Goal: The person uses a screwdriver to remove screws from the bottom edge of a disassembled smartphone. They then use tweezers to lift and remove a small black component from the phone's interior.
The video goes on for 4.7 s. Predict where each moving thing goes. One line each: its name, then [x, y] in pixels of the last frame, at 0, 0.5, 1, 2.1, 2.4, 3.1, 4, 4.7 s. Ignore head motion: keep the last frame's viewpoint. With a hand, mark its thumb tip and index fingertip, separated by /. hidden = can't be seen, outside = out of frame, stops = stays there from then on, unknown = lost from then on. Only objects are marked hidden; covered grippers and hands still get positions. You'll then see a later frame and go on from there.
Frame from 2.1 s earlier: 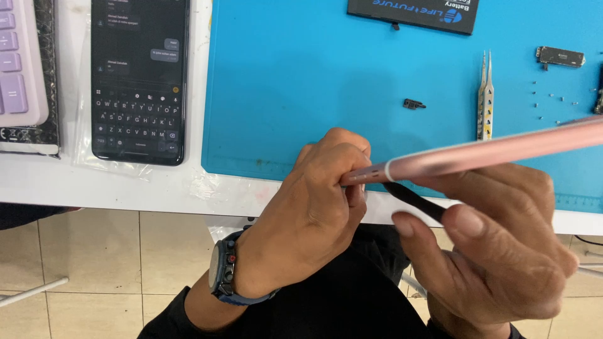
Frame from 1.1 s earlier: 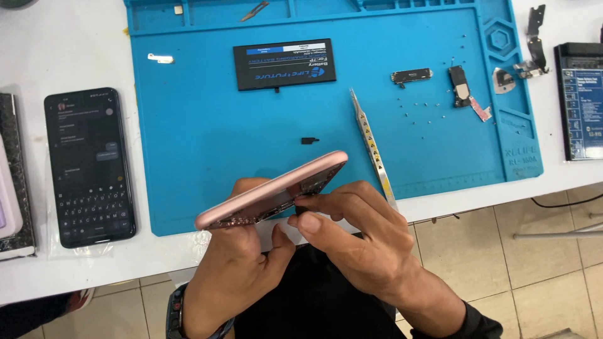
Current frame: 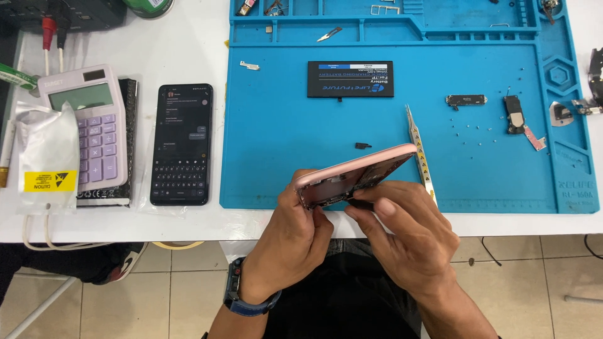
opened rose-gold phone housing: [351, 179] [337, 171] [350, 161] [372, 156] [368, 158] [304, 134] [291, 131] [299, 135]
black screwdriver with magenta cap: [362, 204] [564, 183] [385, 200] [346, 192] [348, 194] [558, 177] [490, 204] [412, 205]
left hand: [320, 212]/[319, 175] [320, 210]/[315, 178] [320, 207]/[315, 170] [317, 210]/[311, 166] [318, 208]/[312, 165] [315, 200]/[283, 147] [329, 211]/[344, 193] [335, 209]/[340, 194]
right hand: [351, 206]/[383, 200] [541, 176]/outside [374, 210]/[421, 199] [337, 192]/[360, 186] [338, 195]/[361, 188] [540, 167]/outside [477, 199]/[562, 201] [402, 208]/[464, 197]

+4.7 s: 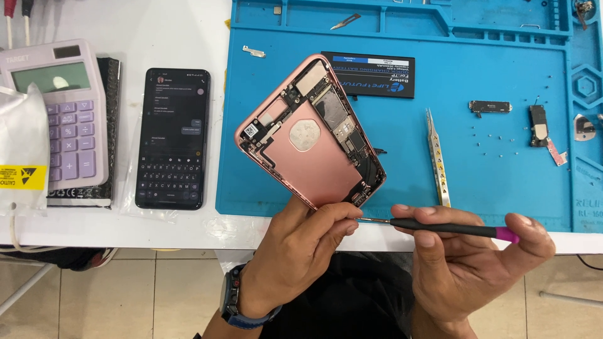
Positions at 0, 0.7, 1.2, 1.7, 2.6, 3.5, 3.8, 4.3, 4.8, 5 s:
opened rose-gold phone housing: [313, 138] [316, 142] [315, 141] [331, 148] [378, 163] [375, 160] stops
black screwdriver with magenta cap: [439, 227] [438, 227] [443, 228] [439, 222] [409, 230] stops
left hand: [351, 225]/[356, 208] [347, 221]/[360, 211] [350, 223]/[360, 196] [339, 215]/[366, 200] [337, 209]/[362, 197] stops
right hand: [426, 228]/[503, 224] [422, 228]/[499, 224] [432, 229]/[510, 227] [422, 216]/[496, 223] [391, 230]/[456, 241] [391, 230]/[452, 242] [393, 233]/[458, 241] [391, 229]/[454, 244] [390, 226]/[450, 226] [390, 226]/[447, 225]

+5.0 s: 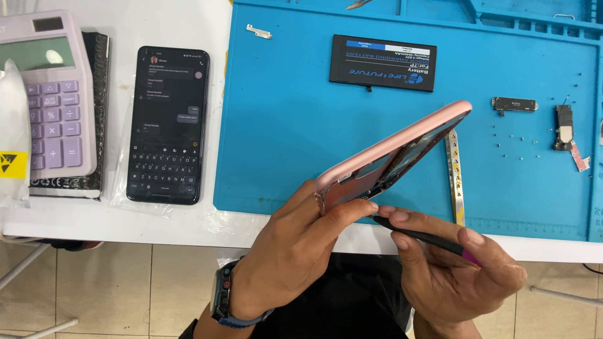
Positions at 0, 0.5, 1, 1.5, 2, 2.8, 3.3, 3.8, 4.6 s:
black screwdriver with magenta cap: [424, 238] [381, 228] [354, 228] [357, 217] [360, 219] [365, 219] [372, 227] [372, 222] [378, 219]
left hand: [343, 213]/[373, 203] [339, 213]/[370, 194] [338, 217]/[302, 213] [335, 217]/[312, 211] [339, 219]/[310, 213] [344, 220]/[320, 213] [346, 218]/[321, 213] [344, 219]/[321, 213] [347, 227]/[320, 215]
right hand: [402, 233]/[471, 239] [372, 228]/[413, 211] [360, 232]/[362, 225] [353, 219]/[381, 210] [355, 219]/[379, 221] [359, 240]/[379, 218] [355, 227]/[391, 230] [367, 223]/[388, 227] [356, 230]/[405, 222]

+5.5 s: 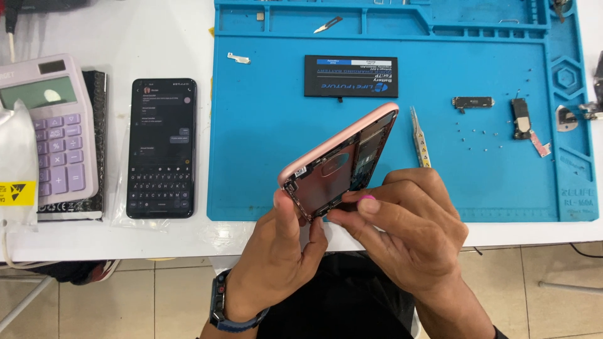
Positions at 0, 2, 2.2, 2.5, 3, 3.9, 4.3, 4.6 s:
opened rose-gold phone housing: [339, 165] [338, 269] [362, 271] [387, 289] [365, 281] [362, 272] [336, 253] [308, 219]
black screwdriver with magenta cap: [351, 206] [422, 212] [441, 214] [433, 217] [416, 217] [422, 213] [432, 248] [551, 231]
right hand: [332, 211]/[368, 203] [417, 235]/[400, 227] [436, 236]/[417, 229] [435, 237]/[410, 232] [402, 241]/[398, 244] [409, 234]/[409, 251] [449, 257]/[413, 224] [548, 234]/[578, 213]

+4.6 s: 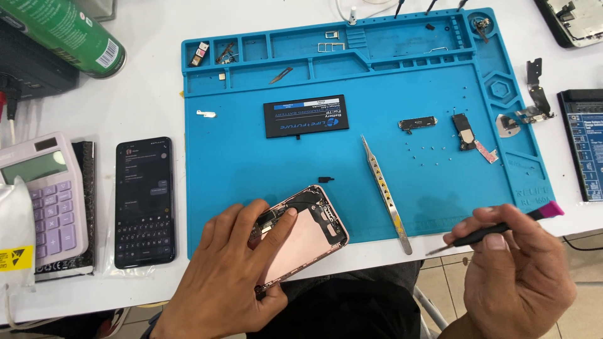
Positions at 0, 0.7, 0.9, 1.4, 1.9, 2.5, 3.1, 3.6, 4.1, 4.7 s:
opened rose-gold phone housing: [283, 247] [286, 230] [288, 228] [287, 223] [287, 224] [285, 224] [279, 232] [257, 205] [262, 199] [264, 199]
black screwdriver with magenta cap: [495, 231] [500, 197] [492, 193] [500, 195] [481, 203] [479, 200] [482, 207] [491, 209] [495, 208] [494, 205]
left hand: [270, 284]/[289, 215] [283, 266]/[303, 212] [285, 262]/[302, 206] [326, 272]/[312, 244] [340, 276]/[332, 267] [314, 262]/[280, 214] [279, 267]/[283, 193] [233, 220]/[296, 198] [249, 184]/[284, 160] [251, 290]/[227, 243]
right hand: [493, 234]/[513, 211] [489, 190]/[518, 197] [481, 187]/[508, 194] [494, 188]/[522, 198] [473, 200]/[500, 212] [470, 194]/[502, 210] [473, 201]/[507, 205] [484, 201]/[521, 210] [485, 201]/[522, 208] [488, 201]/[503, 197]

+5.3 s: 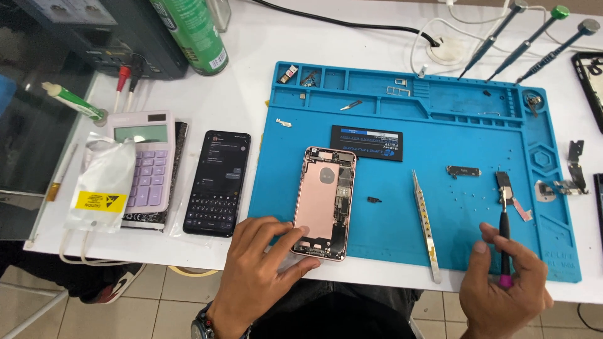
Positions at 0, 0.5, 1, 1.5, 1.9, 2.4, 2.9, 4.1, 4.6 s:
black screwdriver with magenta cap: [504, 235] [508, 246] [513, 246] [542, 229] [553, 163] [478, 155] [476, 173] [312, 224] [379, 215]
black rectangular vibration motor: [464, 171] [464, 171] [464, 171] [464, 171] [464, 171] [462, 178] [445, 196] [298, 238] [304, 237]
left hand: [321, 263]/[304, 231] [355, 197]/[362, 201] [336, 222]/[335, 226] [288, 244]/[288, 243] [253, 242]/[270, 246] [275, 227]/[274, 220] [285, 251]/[276, 225] [294, 267]/[286, 240] [297, 270]/[288, 240]
right hand: [485, 238]/[503, 237] [486, 246]/[503, 242] [489, 248]/[511, 249] [521, 248]/[524, 236] [522, 199]/[517, 167] [470, 188]/[466, 172] [445, 215]/[452, 190] [303, 248]/[303, 230] [348, 245]/[356, 216]

